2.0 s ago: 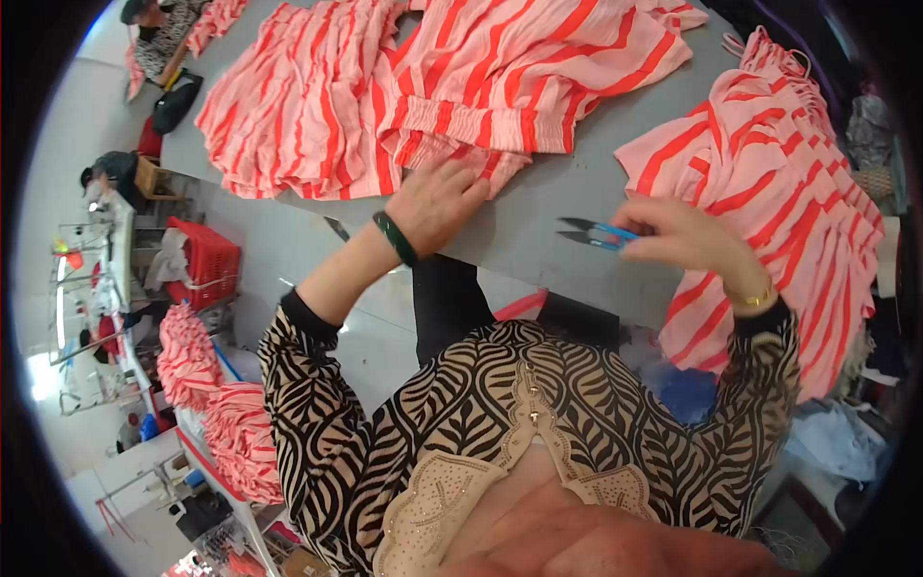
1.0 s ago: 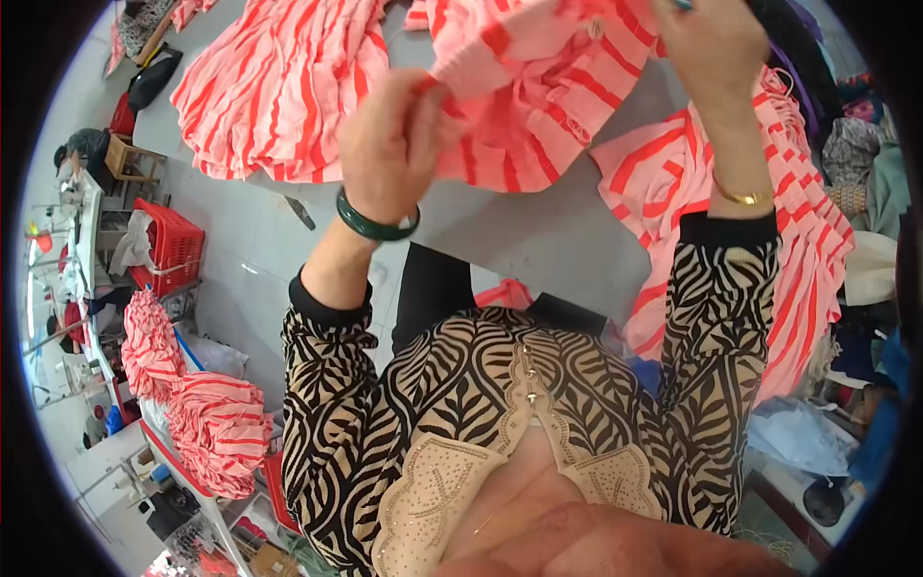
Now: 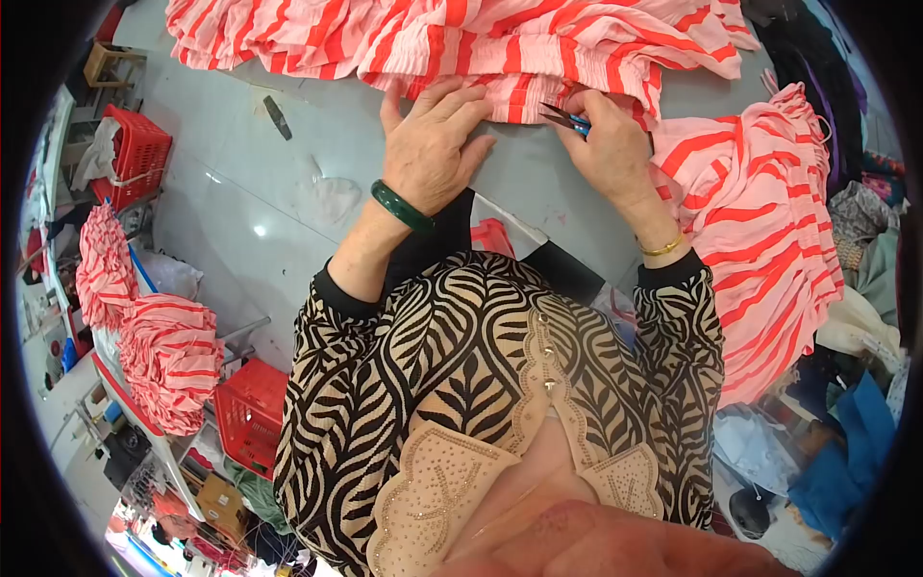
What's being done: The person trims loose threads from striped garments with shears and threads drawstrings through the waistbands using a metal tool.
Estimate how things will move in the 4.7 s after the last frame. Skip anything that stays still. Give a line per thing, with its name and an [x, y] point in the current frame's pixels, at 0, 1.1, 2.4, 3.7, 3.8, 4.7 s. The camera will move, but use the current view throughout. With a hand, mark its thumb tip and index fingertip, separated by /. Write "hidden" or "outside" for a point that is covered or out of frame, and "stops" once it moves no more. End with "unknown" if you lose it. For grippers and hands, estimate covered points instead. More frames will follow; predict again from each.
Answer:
blue-handled thread snips: [571, 121] [596, 197] [566, 153] [600, 155] [593, 158] [555, 169]
pink and red striped garment: [541, 50] [527, 89] [536, 78] [533, 94] [532, 90] [539, 98]
left hand: [486, 136]/[489, 108] [489, 188]/[477, 194] [506, 159]/[488, 153] [517, 219]/[485, 203] [527, 187]/[510, 179] [484, 225]/[463, 224]
right hand: [556, 124]/[573, 112] [562, 199]/[580, 163] [546, 164]/[567, 137] [566, 157]/[591, 127] [561, 163]/[587, 130] [552, 181]/[566, 153]

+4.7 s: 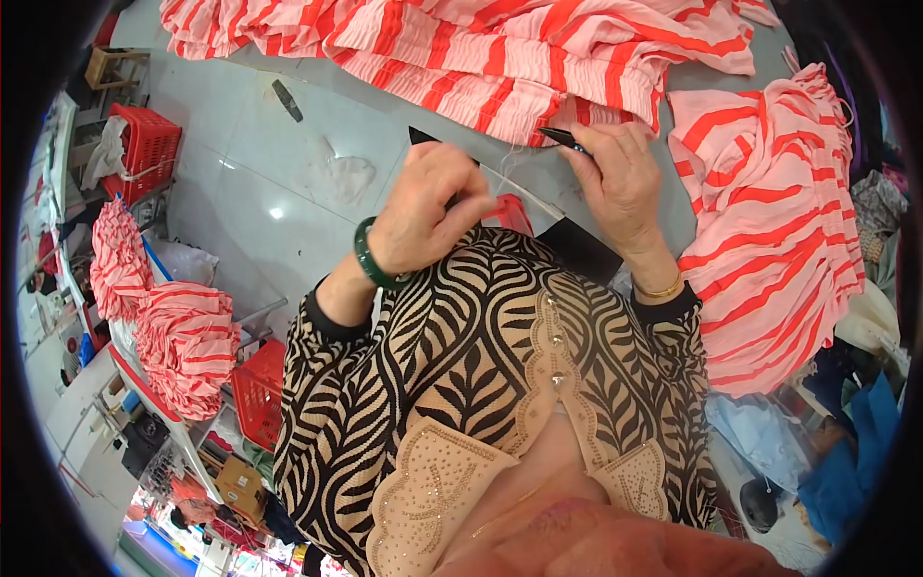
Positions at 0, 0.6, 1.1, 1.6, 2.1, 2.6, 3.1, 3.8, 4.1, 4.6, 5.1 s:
blue-handled thread snips: [568, 140] [582, 145] [557, 166] [539, 148] [555, 100] [615, 141] [776, 96] [654, 22] [637, 14] [610, 16] [740, 49]
pink and red striped garment: [548, 65] [535, 68] [528, 67] [535, 69] [523, 55] [524, 35] [625, 71] [602, 74] [590, 66] [591, 68] [618, 73]
left hand: [491, 201]/[469, 200] [510, 167]/[495, 166] [503, 162]/[491, 164] [471, 221]/[463, 217] [467, 212]/[456, 152] [529, 117]/[530, 152] outside/[602, 18] [582, 5]/[586, 11] [576, 12]/[579, 20] [581, 36]/[581, 39] [594, 20]/[619, 7]
right hand: [566, 153]/[579, 123] [554, 155]/[581, 113] [551, 178]/[564, 146] [548, 162]/[558, 131] [536, 108]/[554, 96] [562, 127]/[584, 100] [750, 65]/[729, 70] [649, 33]/[662, 7] [639, 28]/outside [637, 42]/[631, 8] [690, 28]/[707, 13]

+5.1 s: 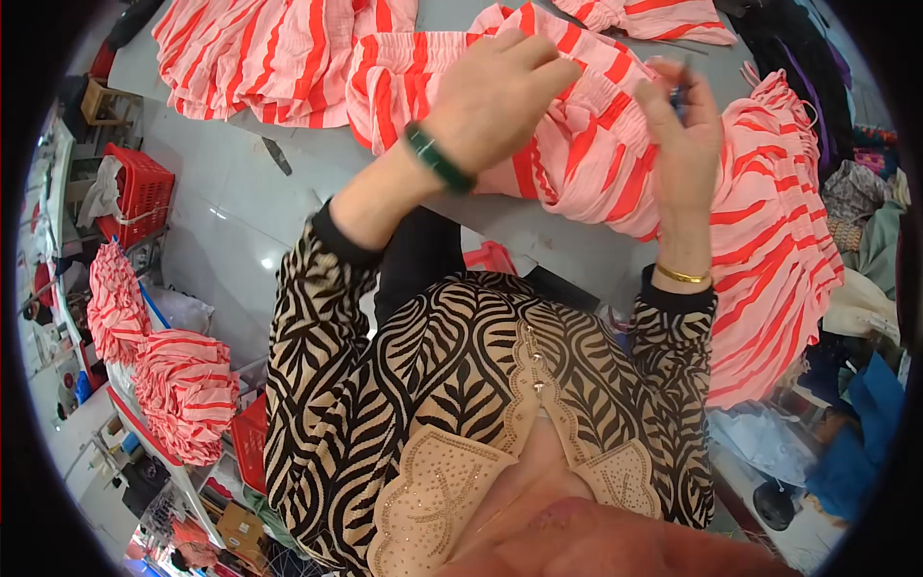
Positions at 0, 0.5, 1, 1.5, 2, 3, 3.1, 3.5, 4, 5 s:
blue-handled thread snips: [679, 95] [625, 128] [634, 128] [625, 129] [624, 131] [694, 189] [729, 191] [731, 175] [714, 171] [662, 244]
pink and red striped garment: [570, 137] [554, 133] [552, 137] [537, 128] [526, 127] [553, 148] [556, 147] [542, 142] [554, 153] [540, 193]
left hand: [547, 90]/[569, 74] [553, 81]/[554, 85] [561, 88]/[558, 79] [476, 73]/[472, 58] [437, 55]/[441, 68] [436, 43]/[428, 48] [403, 47]/[397, 56] [370, 47]/[369, 59] [450, 107]/[424, 107] [448, 174]/[456, 174]
right hand: [631, 86]/[649, 66] [592, 117]/[606, 110] [601, 115]/[609, 109] [595, 117]/[604, 114] [593, 119]/[602, 116] [662, 174]/[665, 168] [699, 176]/[700, 169] [708, 159]/[713, 163] [690, 164]/[701, 155] [631, 246]/[640, 225]

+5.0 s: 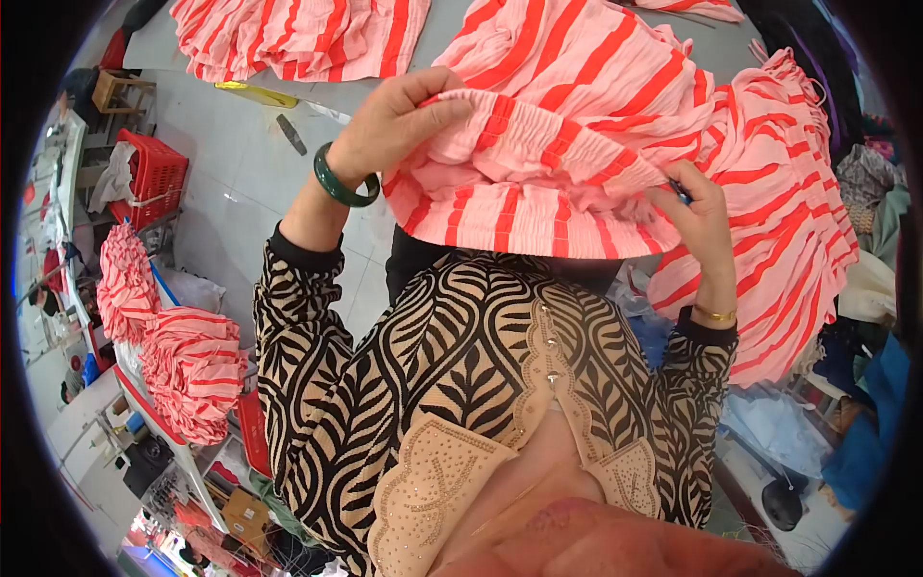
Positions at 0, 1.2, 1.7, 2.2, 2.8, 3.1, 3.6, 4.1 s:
blue-handled thread snips: [679, 190] [693, 157] [684, 156] [697, 187] [725, 193] [729, 194] [750, 75] [692, 172]
pink and red striped garment: [555, 130] [550, 120] [552, 120] [567, 124] [542, 108] [528, 105] [571, 94] [584, 104]
left hand: [465, 104]/[472, 107] [450, 52]/[460, 56] [440, 44]/[449, 46] [477, 134]/[493, 107] [356, 120]/[334, 102] [330, 117]/[315, 101] [415, 40]/[417, 43] [521, 119]/[535, 83]
right hand: [648, 192]/[657, 172] [667, 150]/[678, 146] [652, 160]/[658, 134] [700, 179]/[709, 160] [728, 183]/[738, 174] [729, 184]/[737, 175] [731, 77]/[730, 72] [689, 169]/[701, 133]

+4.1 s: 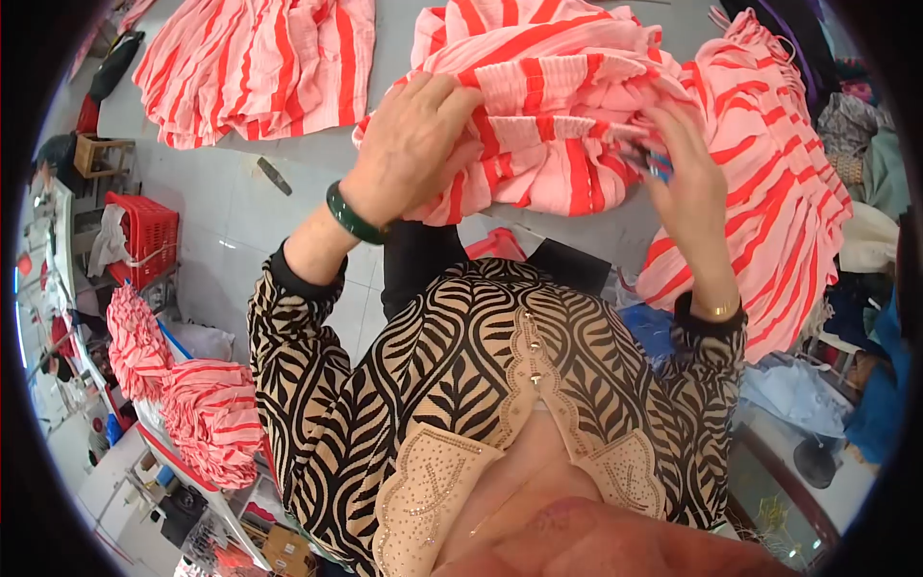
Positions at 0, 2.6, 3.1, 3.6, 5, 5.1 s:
blue-handled thread snips: [650, 162] hidden hidden hidden [674, 90] [660, 88]
pink and red striped garment: [541, 108] [740, 223] [727, 215] [760, 218] stops
pink and red striped garment: hidden outside outside hidden [490, 88] [483, 88]
left hand: [469, 145]/[474, 108] outside outside unknown
right hand: [648, 159]/[653, 120] [900, 238]/[900, 242] [831, 161]/[827, 155] unknown

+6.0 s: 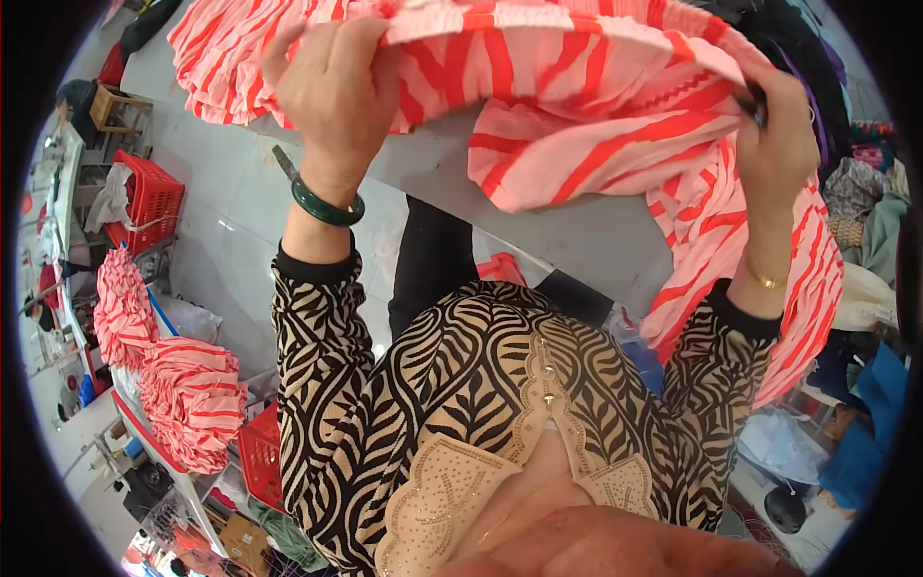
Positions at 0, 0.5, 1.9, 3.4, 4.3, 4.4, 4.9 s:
blue-handled thread snips: [754, 104] [622, 253] [493, 195] [504, 232] [482, 315] [493, 276] [470, 247]
pink and red striped garment: [570, 87] [529, 140] [492, 143] [500, 153] [493, 165] stops
left hand: [389, 46]/[391, 44] [395, 214]/[400, 198] [426, 191]/[434, 174] [433, 213]/[439, 189] [421, 226]/[432, 236] [421, 225]/[434, 234] [430, 229]/[443, 239]
right hand: [739, 99]/[736, 66] [629, 252]/[615, 216] [462, 189]/[471, 175] [468, 238]/[478, 220] [464, 311]/[454, 294] [472, 293]/[464, 262] [475, 257]/[464, 230]

